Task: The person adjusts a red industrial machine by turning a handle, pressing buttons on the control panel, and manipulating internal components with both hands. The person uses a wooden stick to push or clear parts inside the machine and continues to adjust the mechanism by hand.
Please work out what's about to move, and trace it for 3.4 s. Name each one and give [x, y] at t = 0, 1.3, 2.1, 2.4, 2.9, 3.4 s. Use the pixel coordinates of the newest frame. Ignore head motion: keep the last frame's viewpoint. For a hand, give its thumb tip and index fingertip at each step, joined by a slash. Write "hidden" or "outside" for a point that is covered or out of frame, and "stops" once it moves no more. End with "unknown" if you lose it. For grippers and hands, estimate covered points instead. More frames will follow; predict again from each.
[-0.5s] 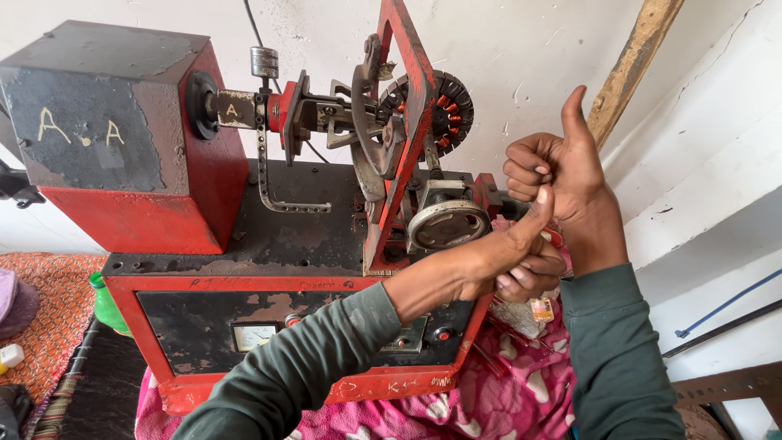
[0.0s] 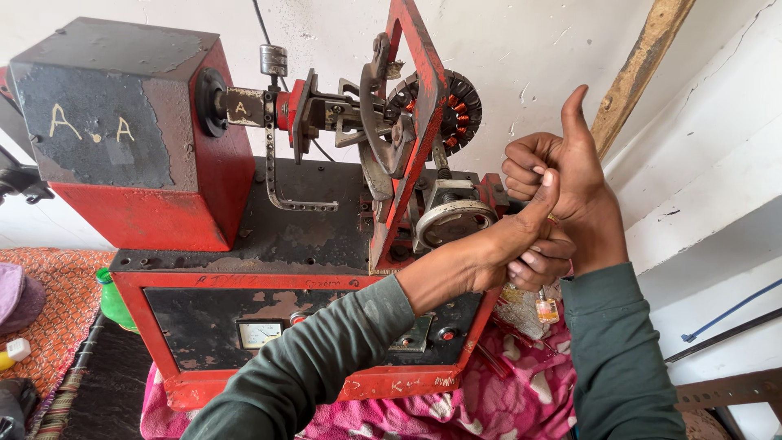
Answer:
left hand: [549, 170]/[525, 242] [601, 229]/[551, 184] [554, 173]/[530, 82] [526, 143]/[464, 93] [496, 93]/[497, 167] [497, 91]/[467, 161]
right hand: [589, 88]/[554, 164] [615, 99]/[627, 49] [484, 143]/[553, 93] [508, 106]/[542, 86] [578, 85]/[512, 148] [560, 97]/[473, 162]

